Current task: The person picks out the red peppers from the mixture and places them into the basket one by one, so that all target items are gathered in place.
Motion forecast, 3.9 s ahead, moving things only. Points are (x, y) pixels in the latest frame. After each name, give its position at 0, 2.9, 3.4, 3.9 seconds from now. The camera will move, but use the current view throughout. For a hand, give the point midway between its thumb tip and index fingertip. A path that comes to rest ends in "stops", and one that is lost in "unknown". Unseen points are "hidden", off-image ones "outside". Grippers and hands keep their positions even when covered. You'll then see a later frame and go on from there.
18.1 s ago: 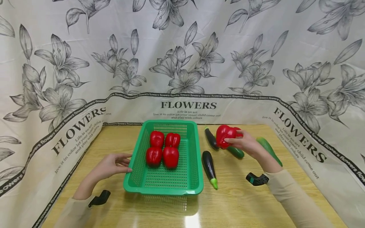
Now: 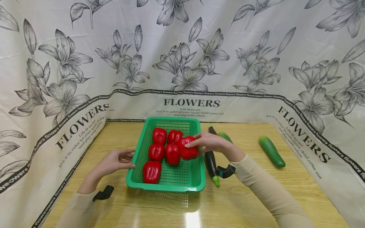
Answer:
red bell pepper: (189, 148) (169, 175) stops
right hand: (196, 145) (183, 171) (184, 169) (188, 160)

